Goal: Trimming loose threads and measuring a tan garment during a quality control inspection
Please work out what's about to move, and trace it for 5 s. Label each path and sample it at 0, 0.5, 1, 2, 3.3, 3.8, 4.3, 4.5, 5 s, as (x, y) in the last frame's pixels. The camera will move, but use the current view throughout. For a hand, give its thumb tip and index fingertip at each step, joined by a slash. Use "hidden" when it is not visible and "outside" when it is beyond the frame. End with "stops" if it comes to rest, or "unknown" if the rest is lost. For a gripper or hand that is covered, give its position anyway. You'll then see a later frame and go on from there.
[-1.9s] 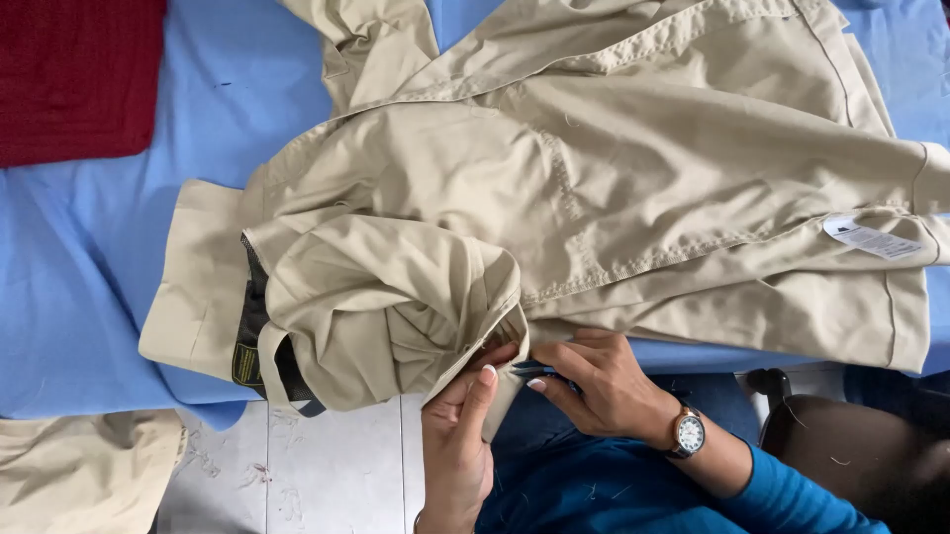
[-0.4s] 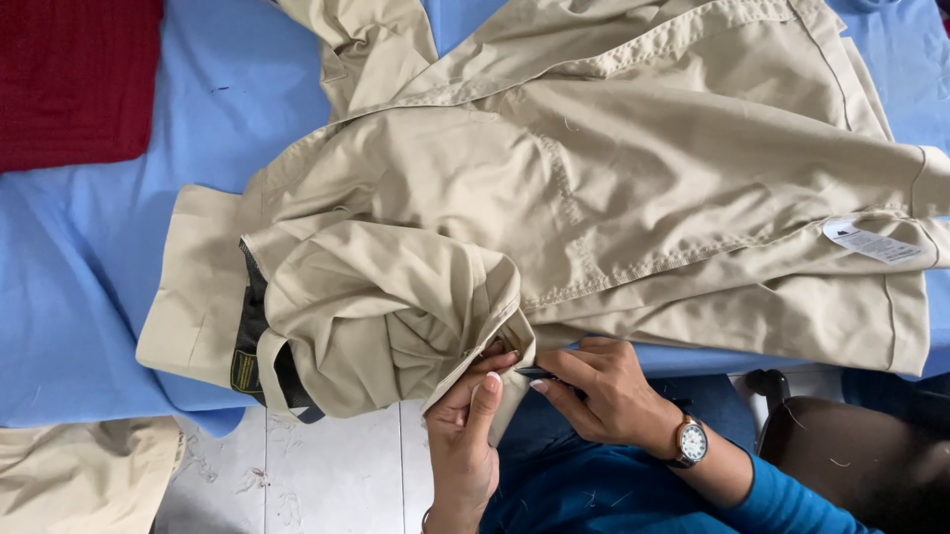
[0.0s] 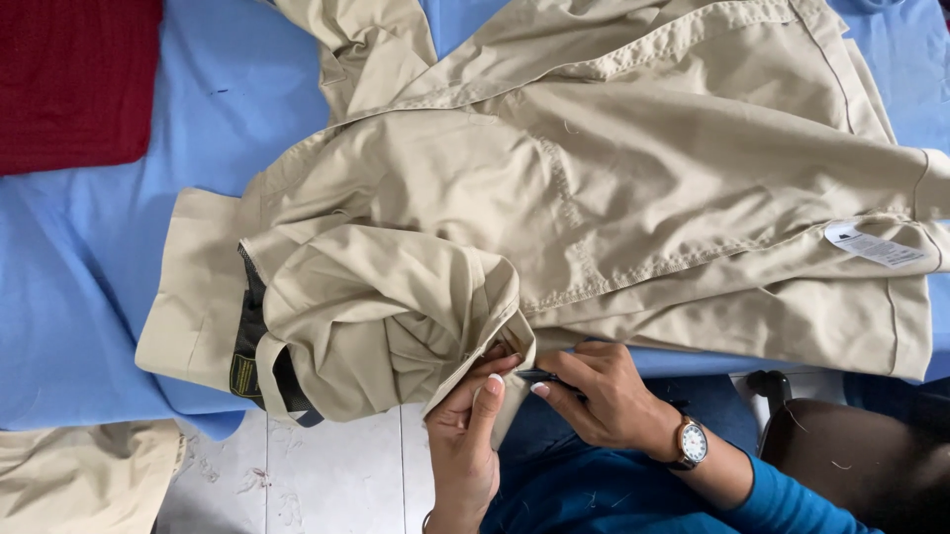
dark thread snips: (546, 378) (560, 378) (578, 393) (574, 379) (567, 385) (578, 385) (586, 358) (545, 388) (531, 376)
left hand: (495, 378)/(516, 364) (511, 382)/(536, 382) (493, 372)/(521, 359) (512, 386)/(509, 378) (525, 394)/(519, 393) (539, 397)/(539, 408) (482, 391)/(485, 369) (468, 386)/(474, 369) (468, 386)/(477, 369)
right hand: (537, 386)/(535, 369) (520, 386)/(516, 374) (554, 415)/(569, 390) (556, 394)/(558, 386) (546, 397)/(571, 406) (559, 404)/(574, 397) (571, 370)/(565, 376) (528, 406)/(532, 374) (517, 387)/(543, 385)

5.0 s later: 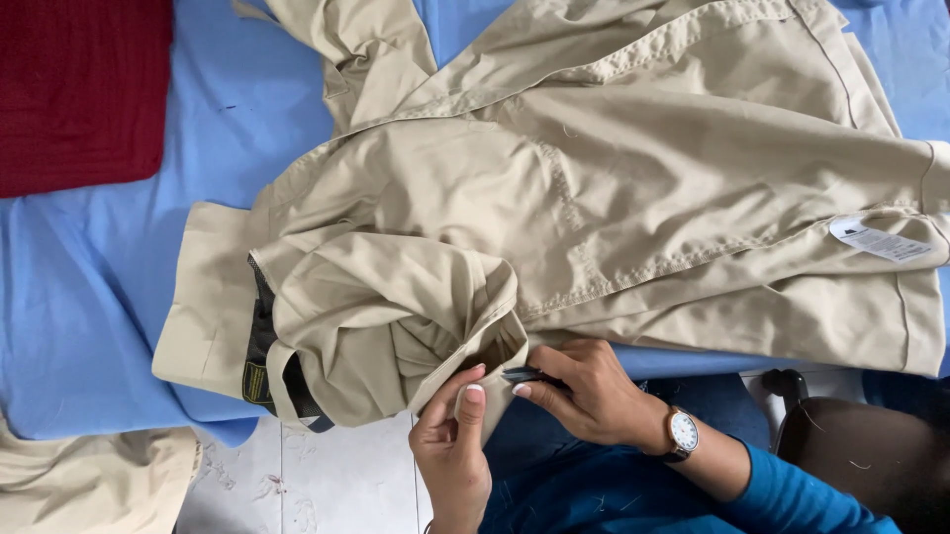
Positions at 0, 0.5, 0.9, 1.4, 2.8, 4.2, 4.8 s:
dark thread snips: (534, 377) (542, 374) (558, 377) (550, 361) stops
left hand: (473, 388)/(481, 371) (481, 401)/(478, 378) (452, 374)/(448, 428) (482, 375)/(491, 355) (489, 371)/(499, 355) stops
right hand: (520, 388)/(547, 385) (525, 382)/(539, 387) (543, 390)/(546, 384) (538, 378)/(546, 352) (538, 376)/(563, 369) stops

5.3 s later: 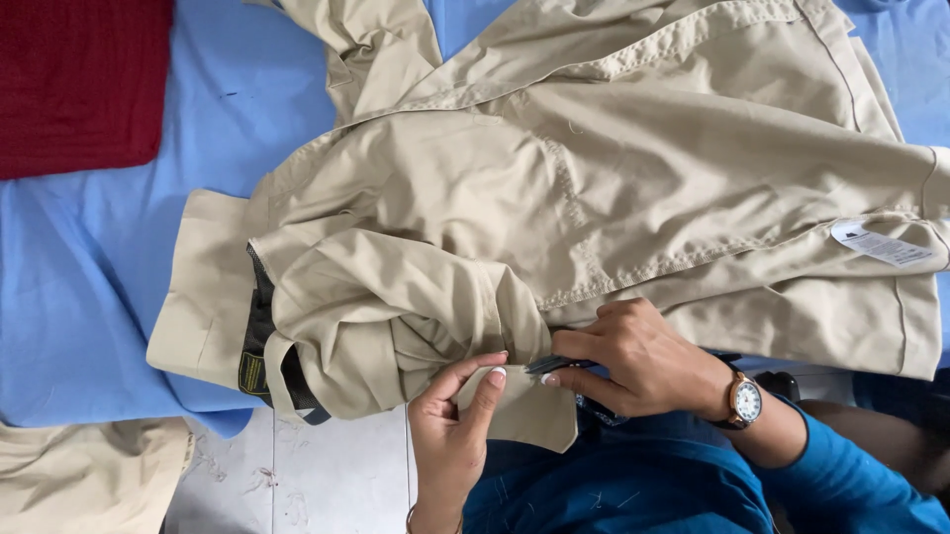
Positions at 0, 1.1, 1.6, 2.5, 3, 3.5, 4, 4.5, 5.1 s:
dark thread snips: (558, 365) (559, 368) (556, 370) (558, 368) (580, 398) (615, 336) (563, 363) (555, 360) (575, 386)
left hand: (498, 374)/(502, 359) (500, 380)/(504, 364) (508, 381)/(505, 364) (499, 380)/(509, 368) (487, 367)/(499, 352) (475, 365)/(494, 360) (499, 379)/(500, 361) (499, 372)/(499, 355) (495, 370)/(498, 354)
right hand: (549, 378)/(550, 360) (548, 385)/(566, 368) (547, 386)/(579, 374) (518, 389)/(518, 357) (535, 432)/(545, 388) (580, 340)/(569, 358) (547, 382)/(551, 343) (544, 372)/(568, 356) (557, 409)/(569, 395)

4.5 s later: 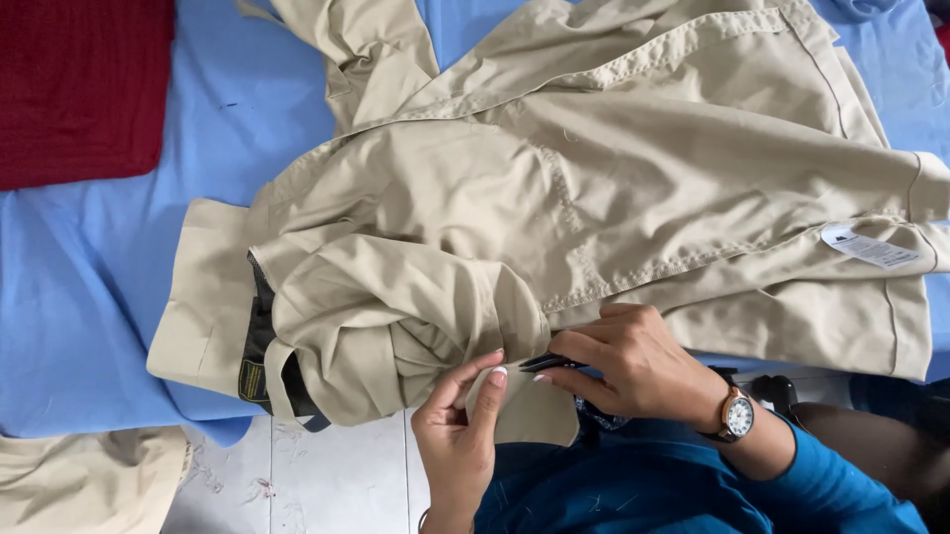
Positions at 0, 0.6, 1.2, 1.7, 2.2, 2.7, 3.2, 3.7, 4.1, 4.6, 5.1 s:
dark thread snips: (554, 362) (574, 388) (607, 317) (564, 379) (574, 381) (577, 380) (573, 383) (570, 388) (572, 385) (577, 385) (581, 387)
left hand: (498, 375)/(499, 358) (494, 373)/(497, 357) (484, 378)/(497, 365) (529, 390)/(509, 373) (534, 391)/(526, 393) (533, 398)/(527, 400) (535, 399)/(531, 404) (532, 404)/(529, 409) (530, 403)/(531, 410) (533, 402)/(533, 409) (529, 404)/(531, 420)
right hand: (543, 374)/(567, 358) (556, 410)/(568, 397) (572, 310)/(573, 317) (550, 388)/(551, 389) (559, 390)/(572, 398) (561, 387)/(577, 401) (560, 396)/(568, 402) (557, 399)/(566, 405) (554, 395)/(571, 400) (558, 399)/(577, 400) (567, 394)/(584, 410)

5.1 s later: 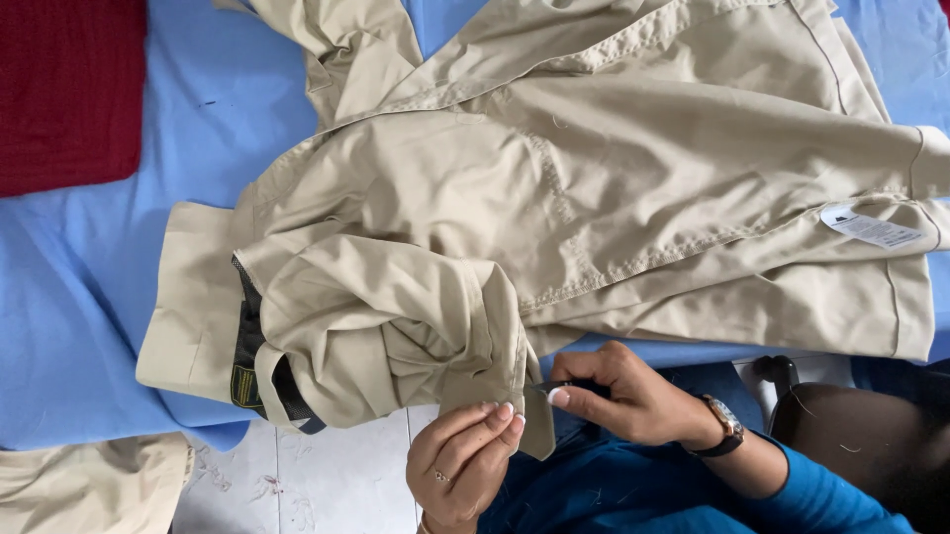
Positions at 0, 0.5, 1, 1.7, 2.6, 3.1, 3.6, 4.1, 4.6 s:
dark thread snips: (568, 387) (561, 373) (613, 381) (576, 395) (574, 394) (594, 378) (552, 359) (593, 366) (581, 347)
left hand: (516, 407)/(518, 423) (508, 407)/(514, 426) (521, 412)/(523, 427) (531, 411)/(533, 423) (530, 410)/(535, 420) (527, 407)/(529, 422) (526, 400)/(526, 411) (525, 401)/(533, 410) (520, 392)/(525, 404)
right hand: (554, 395)/(573, 410) (521, 397)/(512, 385) (583, 404)/(614, 401) (566, 411)/(588, 397) (566, 407)/(590, 399) (576, 386)/(594, 391) (516, 372)/(567, 382) (540, 379)/(546, 380) (548, 355)/(543, 371)

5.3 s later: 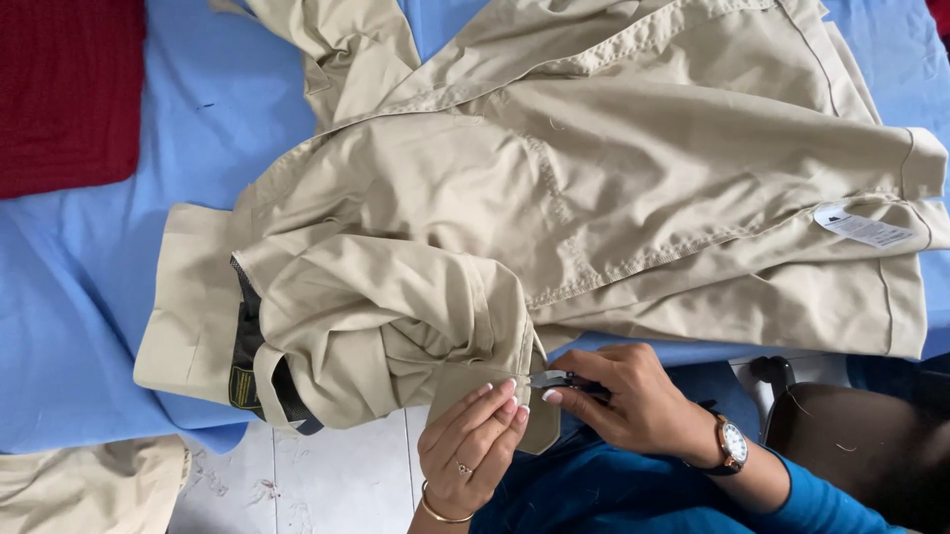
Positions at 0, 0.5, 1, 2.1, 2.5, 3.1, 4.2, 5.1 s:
dark thread snips: (567, 381) (568, 382) (564, 380) (558, 383) (556, 381) (563, 378) (647, 313) (596, 350)
left hand: (520, 402)/(523, 413) (520, 404)/(523, 417) (522, 401)/(521, 418) (521, 395)/(521, 408) (521, 394)/(520, 408) (525, 400)/(524, 415) (537, 405)/(541, 420) (506, 401)/(462, 378)
right hand: (550, 398)/(553, 370) (552, 397)/(557, 382) (546, 391)/(556, 373) (545, 393)/(566, 382) (542, 387)/(567, 380) (525, 393)/(503, 354) (616, 298)/(609, 318) (561, 337)/(598, 367)

